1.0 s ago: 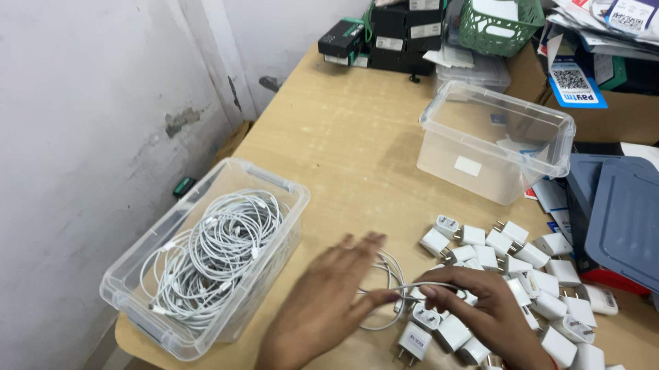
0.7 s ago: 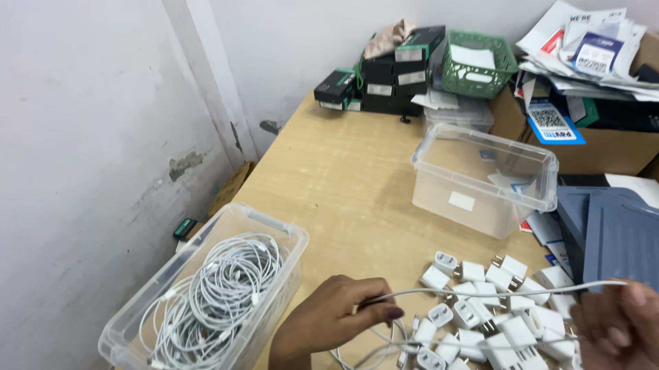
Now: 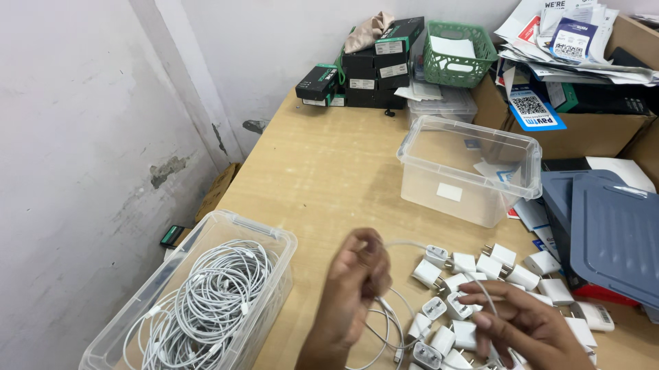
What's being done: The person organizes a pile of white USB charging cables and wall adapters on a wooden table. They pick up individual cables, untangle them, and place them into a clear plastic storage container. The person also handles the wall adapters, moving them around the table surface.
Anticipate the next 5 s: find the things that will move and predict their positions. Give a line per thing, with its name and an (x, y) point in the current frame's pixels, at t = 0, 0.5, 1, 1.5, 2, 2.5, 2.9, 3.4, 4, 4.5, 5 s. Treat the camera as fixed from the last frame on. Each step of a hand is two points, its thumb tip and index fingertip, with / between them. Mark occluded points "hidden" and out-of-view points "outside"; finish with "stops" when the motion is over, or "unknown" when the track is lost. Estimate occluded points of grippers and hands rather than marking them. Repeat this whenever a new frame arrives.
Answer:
white USB charging cable: (438, 253) (406, 202) (414, 268) (402, 286) (458, 333) (457, 313) (426, 255) (431, 263) (370, 269) (433, 291) (384, 232)
left hand: (374, 248)/(377, 239) (340, 246)/(318, 202) (433, 304)/(466, 290) (409, 293)/(386, 245) (458, 338)/(466, 326) (442, 310)/(449, 313) (372, 251)/(394, 237) (409, 270)/(434, 247) (371, 257)/(394, 236) (404, 291)/(433, 282) (352, 250)/(363, 212)
right hand: (482, 313)/(473, 293) (493, 291)/(497, 285) outside (535, 304)/(529, 285) (472, 351)/(463, 286) (484, 329)/(470, 300) (548, 294)/(540, 268) (451, 306)/(447, 282) (454, 346)/(433, 315) (501, 278)/(497, 261) (443, 317)/(434, 273)

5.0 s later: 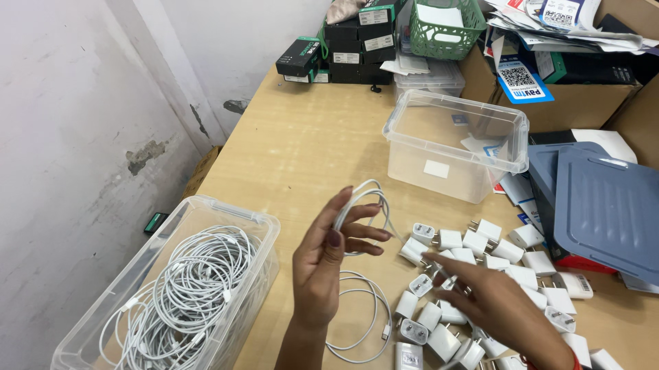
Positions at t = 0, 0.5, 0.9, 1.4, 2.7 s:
white USB charging cable: (371, 211) (467, 291) (455, 270) (437, 267) (148, 318)
left hand: (336, 231)/(347, 190) (430, 288)/(476, 265) (413, 245)/(443, 244) (437, 263)/(447, 240) (130, 295)/(160, 294)
right hand: (432, 294)/(423, 250) (468, 348)/(439, 315) (486, 296)/(451, 245) (486, 266)/(489, 220) (452, 291)/(441, 270)

